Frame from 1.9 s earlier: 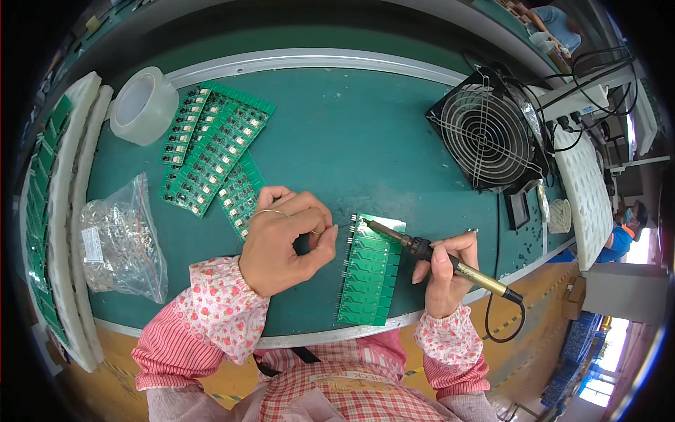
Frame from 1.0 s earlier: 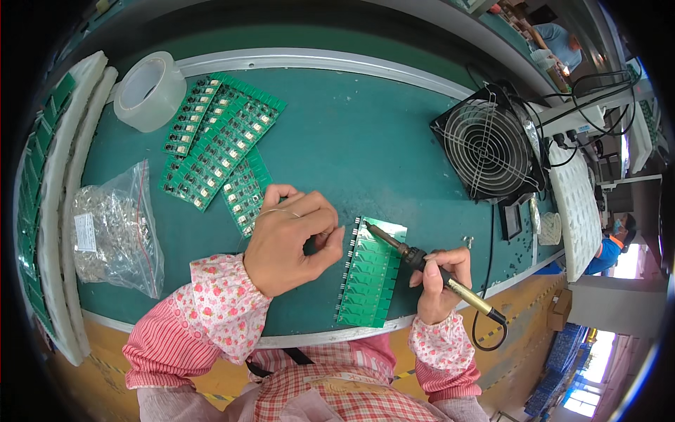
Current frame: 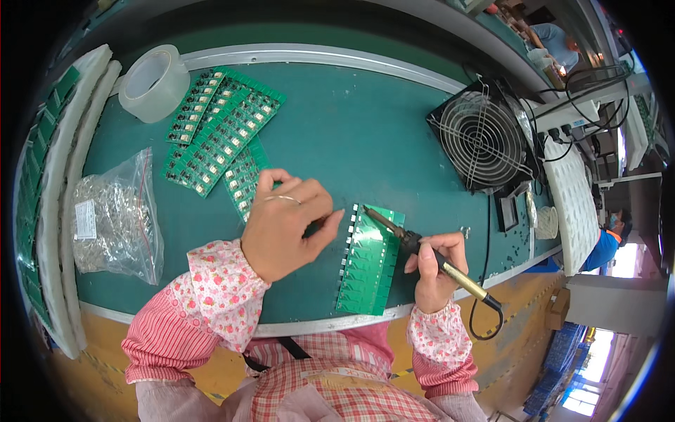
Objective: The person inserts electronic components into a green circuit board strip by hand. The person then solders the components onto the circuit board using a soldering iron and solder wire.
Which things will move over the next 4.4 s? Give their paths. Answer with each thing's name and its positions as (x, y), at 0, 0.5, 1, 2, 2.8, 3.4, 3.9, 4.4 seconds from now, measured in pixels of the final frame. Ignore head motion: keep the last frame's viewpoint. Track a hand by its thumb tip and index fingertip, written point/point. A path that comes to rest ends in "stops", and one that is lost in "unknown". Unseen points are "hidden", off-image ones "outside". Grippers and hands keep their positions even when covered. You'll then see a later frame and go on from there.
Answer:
soldering iron: (427, 254) (432, 265) (430, 260) (432, 258) (431, 258) (429, 270) stops
left hand: (330, 214)/(321, 219) (331, 232)/(321, 237) (340, 226)/(324, 233) (338, 224)/(327, 230) (340, 223)/(330, 225) (336, 235)/(325, 239) (342, 235)/(328, 237) (340, 232)/(329, 235)
right hand: (421, 244)/(428, 243) (436, 259)/(440, 256) (430, 251)/(432, 251) (433, 254)/(438, 251) (430, 254)/(433, 251) (432, 264)/(436, 261) (428, 263)/(432, 262) (434, 262)/(435, 260)

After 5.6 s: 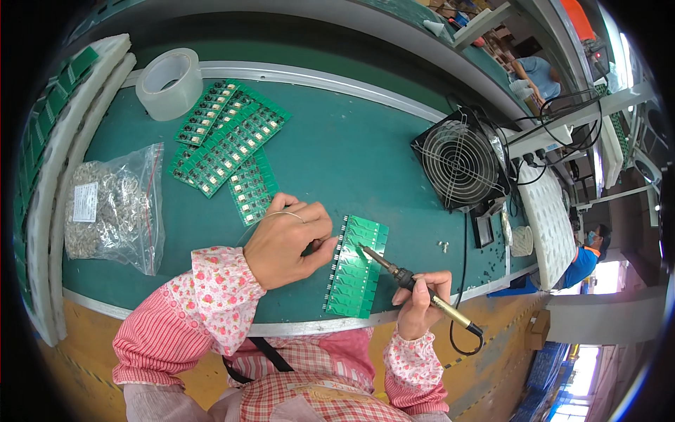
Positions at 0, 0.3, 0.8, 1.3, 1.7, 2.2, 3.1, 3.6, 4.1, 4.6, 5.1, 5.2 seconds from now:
soldering iron: (418, 287) (410, 287) (407, 289) (409, 288) (408, 287) (418, 291) (404, 296) (407, 296) (403, 297) (410, 301) (402, 304) (402, 304)
solder wire: (286, 212) (288, 217) (288, 219) (289, 217) (292, 219) (287, 215) (291, 224) (290, 222) (294, 226) (285, 223) (292, 234) (291, 235)
left hand: (328, 243)/(317, 245) (332, 251)/(319, 251) (332, 252)/(322, 252) (332, 250)/(321, 250) (335, 250)/(323, 250) (326, 250)/(318, 248) (330, 260)/(324, 256) (331, 257)/(323, 254) (332, 260)/(330, 253) (321, 261)/(318, 253) (328, 272)/(326, 263) (328, 272)/(326, 264)
right hand: (420, 280)/(423, 279) (410, 281)/(413, 280) (407, 280)/(410, 281) (411, 280)/(414, 280) (406, 279)/(409, 278) (421, 284)/(419, 283) (406, 291)/(407, 288) (409, 290)/(410, 288) (405, 292)/(407, 288) (417, 295)/(416, 293) (409, 297)/(408, 297) (407, 298)/(407, 297)

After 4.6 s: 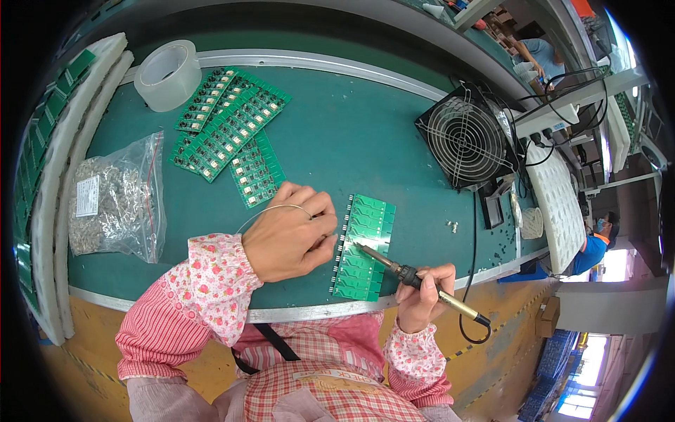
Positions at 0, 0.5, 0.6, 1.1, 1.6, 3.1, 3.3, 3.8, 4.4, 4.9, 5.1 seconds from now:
soldering iron: (420, 283) (412, 286) (412, 286) (412, 287) (413, 285) (380, 291) (423, 279) (412, 281) stops
solder wire: (289, 205) (296, 216) (295, 217) (293, 213) (298, 219) (268, 302) (242, 251) (265, 238) stops
left hand: (327, 242)/(323, 234) (334, 254)/(332, 244) (334, 254)/(332, 246) (334, 249)/(332, 237) (333, 253)/(335, 239) (326, 309)/(318, 309) (301, 258)/(291, 263) (320, 254)/(309, 264) (324, 252)/(311, 260) (323, 250)/(314, 257) (328, 250)/(318, 256)
right hand: (427, 276)/(426, 275) (419, 279)/(418, 279) (417, 280)/(417, 279) (417, 280)/(417, 280) (416, 278)/(416, 278) (369, 304)/(372, 296) (398, 285)/(410, 277) (414, 274)/(414, 271) (409, 276)/(408, 273) (416, 273)/(415, 269) (411, 272)/(409, 270)

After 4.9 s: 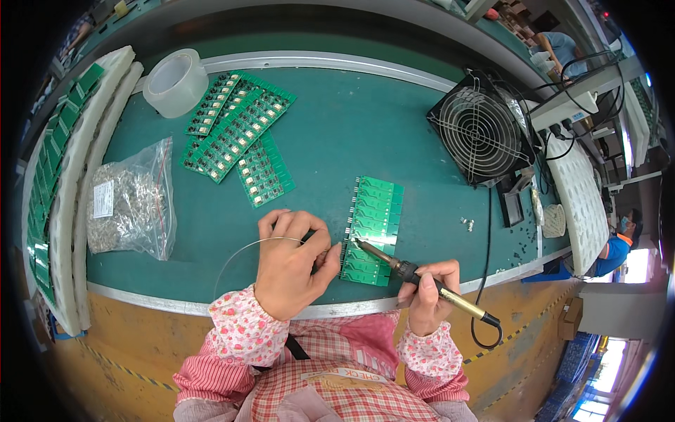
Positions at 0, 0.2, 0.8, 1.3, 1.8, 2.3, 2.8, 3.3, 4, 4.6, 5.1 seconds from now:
soldering iron: (422, 280) (420, 280) (420, 280) (423, 289) (420, 289) (422, 288) (419, 285) (427, 291) (419, 289) (422, 298) (417, 297)
left hand: (330, 248)/(320, 256) (334, 249)/(324, 254) (333, 246)/(323, 250) (332, 260)/(328, 256) (335, 259)/(330, 255) (333, 255)/(329, 253) (338, 257)/(334, 252) (332, 258)/(328, 251) (338, 258)/(336, 249) (334, 269)/(328, 265) (334, 270)/(329, 264)
right hand: (425, 273)/(426, 269) (420, 272)/(420, 270) (422, 272)/(421, 270) (426, 283)/(426, 281) (423, 282)/(422, 280) (425, 284)/(423, 280) (422, 281)/(422, 278) (432, 282)/(428, 280) (422, 283)/(423, 280) (429, 292)/(427, 290) (421, 291)/(421, 289)

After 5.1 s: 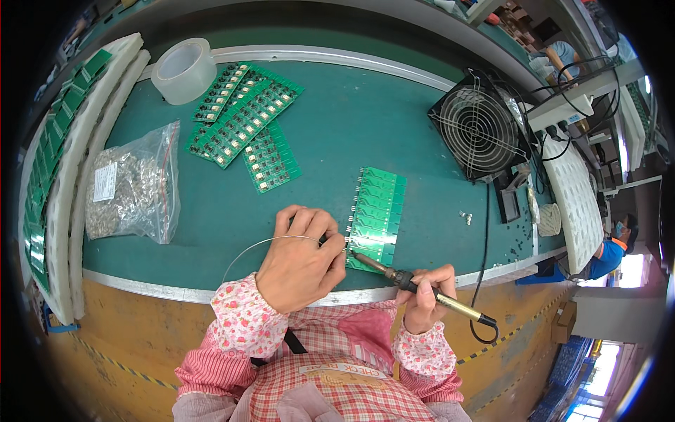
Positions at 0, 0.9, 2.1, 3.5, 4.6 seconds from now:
soldering iron: (419, 287) (418, 284) (396, 286) (420, 293) (424, 292)
solder wire: (277, 237) hidden (293, 289) (259, 244) (261, 245)
right hand: (423, 280)/(422, 279) (423, 278)/(420, 276) (381, 292)/(385, 282) (426, 288)/(425, 286) (425, 287)/(425, 286)

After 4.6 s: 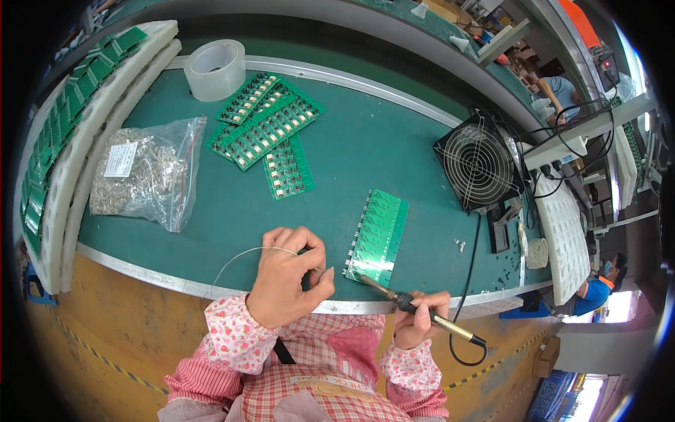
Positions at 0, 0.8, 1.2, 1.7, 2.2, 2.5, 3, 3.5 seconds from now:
soldering iron: (417, 308) (413, 308) (436, 299) (419, 231) (423, 251) (432, 264) (428, 269) (428, 272)
solder wire: (270, 248) (275, 251) (271, 248) (266, 244) (259, 254) (247, 244) (250, 241) (255, 246)
green circuit board strip: (377, 238) (377, 238) (377, 238) (373, 239) (368, 233) (361, 241) (363, 242) (368, 245)
left hand: (325, 275)/(311, 280) (332, 274)/(314, 282) (325, 270)/(311, 273) (313, 257)/(304, 271) (319, 264)/(319, 239) (302, 251)/(305, 234) (304, 248)/(306, 235) (308, 253)/(310, 239)
right hand: (418, 303)/(418, 303) (417, 303)/(415, 301) (446, 294)/(438, 290) (392, 232)/(416, 202) (395, 245)/(427, 229) (406, 260)/(433, 245) (402, 263)/(427, 251) (403, 265)/(427, 254)

